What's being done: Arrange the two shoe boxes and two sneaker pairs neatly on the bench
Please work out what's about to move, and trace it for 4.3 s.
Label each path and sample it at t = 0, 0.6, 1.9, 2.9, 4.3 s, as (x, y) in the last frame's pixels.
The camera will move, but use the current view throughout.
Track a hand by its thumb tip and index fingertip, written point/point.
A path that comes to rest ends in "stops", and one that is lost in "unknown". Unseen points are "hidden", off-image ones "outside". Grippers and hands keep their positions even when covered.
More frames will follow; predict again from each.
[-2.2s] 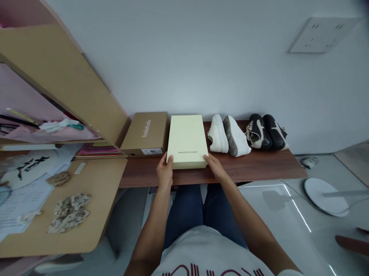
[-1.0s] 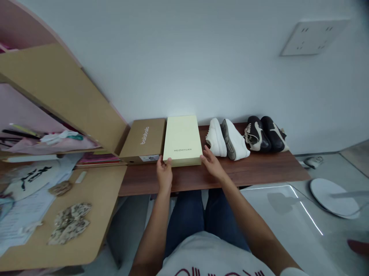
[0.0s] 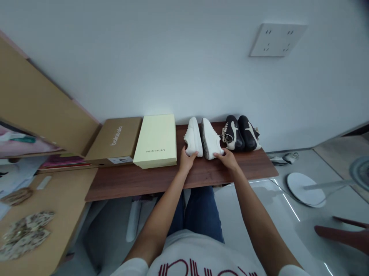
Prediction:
white sneaker: (211, 139) (212, 137) (203, 137) stops
left hand: (197, 152)/(187, 146) (202, 152)/(198, 145) (195, 150)/(192, 144) (237, 147)/(233, 145) (236, 148)/(236, 138)
right hand: (213, 153)/(217, 151) (210, 151)/(214, 144) (201, 150)/(203, 146) (248, 143)/(252, 143) (244, 143)/(244, 135)

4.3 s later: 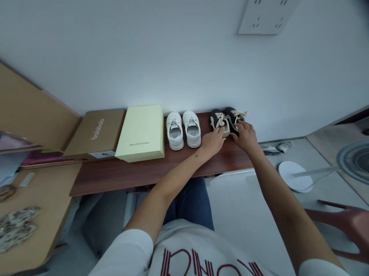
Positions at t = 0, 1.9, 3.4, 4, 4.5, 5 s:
brown shoe box: (96, 134) (70, 139) (102, 134) stops
pale yellow shoe box: (141, 133) (141, 133) (151, 128) (146, 134) stops
white sneaker: (175, 130) (175, 130) (175, 130) (175, 130) (184, 133) (184, 133)
white sneaker: (192, 129) (192, 129) (192, 129) (194, 128) (202, 136) (202, 136)
left hand: (224, 140)/(224, 130) (72, 156)/(16, 153) (139, 162)/(136, 146) (186, 141)/(186, 138) unknown
right hand: (232, 135)/(234, 126) (91, 180)/(100, 165) (160, 145)/(167, 135) (191, 136)/(197, 138) (225, 136)/(229, 138) unknown

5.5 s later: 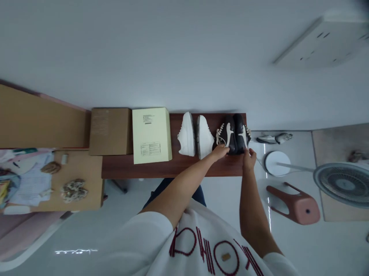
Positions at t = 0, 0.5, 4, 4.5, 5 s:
brown shoe box: (111, 131) (111, 131) (114, 137) (101, 139) (109, 140)
white sneaker: (204, 137) (206, 135) (204, 147) stops
left hand: (228, 152)/(229, 150) (196, 152)/(182, 138) unknown
right hand: (246, 149)/(248, 149) (199, 157)/(212, 146) (125, 150)/(138, 144) (99, 155)/(117, 142) (110, 155)/(130, 140)

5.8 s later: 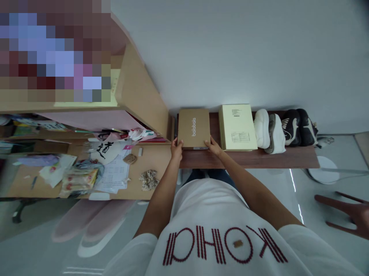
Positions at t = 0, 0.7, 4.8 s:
pale yellow shoe box: (238, 127) (238, 127) (225, 127)
left hand: (182, 141)/(178, 138) (192, 137)/(186, 132) (216, 143)/(212, 142)
right hand: (204, 140)/(208, 135) (240, 135)/(240, 131) (237, 139)/(235, 136)

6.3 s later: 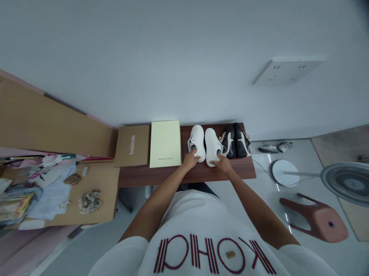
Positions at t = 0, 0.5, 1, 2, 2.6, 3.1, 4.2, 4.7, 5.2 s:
brown shoe box: (133, 146) (133, 146) (133, 146) (133, 146) (133, 146) (133, 146) (133, 146) (135, 147) (113, 147)
white sneaker: (197, 143) (192, 140) (189, 141) stops
white sneaker: (213, 146) (207, 141) (204, 140) stops
left hand: (199, 158)/(198, 154) (197, 157)/(195, 155) (194, 157)/(193, 156) (229, 158)/(226, 154) (229, 151)/(229, 149) (229, 150)/(228, 148) (133, 175)/(130, 172) (111, 157)/(121, 157) (105, 163)/(105, 155)
right hand: (210, 161)/(214, 160) (204, 157)/(206, 155) (201, 158)/(202, 157) (239, 156)/(240, 152) (239, 153)/(237, 153) (237, 152)/(237, 151) (187, 174)/(185, 171) unknown

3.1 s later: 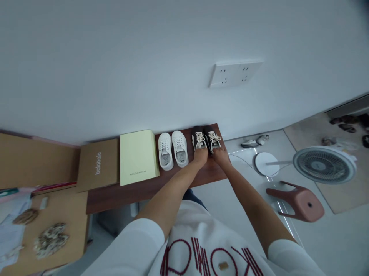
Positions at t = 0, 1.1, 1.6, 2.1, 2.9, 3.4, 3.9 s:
brown shoe box: (99, 165) (99, 165) (103, 166) (70, 172) (80, 174) stops
pale yellow shoe box: (138, 157) (138, 157) (138, 157) (138, 157) (138, 157) (130, 159) (130, 158)
left hand: (205, 153)/(205, 152) (100, 199)/(98, 197) (72, 183)/(88, 180) (58, 194)/(62, 183) (100, 190)/(102, 182) (125, 187)/(125, 174) (128, 191)/(132, 176)
right hand: (214, 154)/(214, 153) (161, 188)/(160, 184) unknown

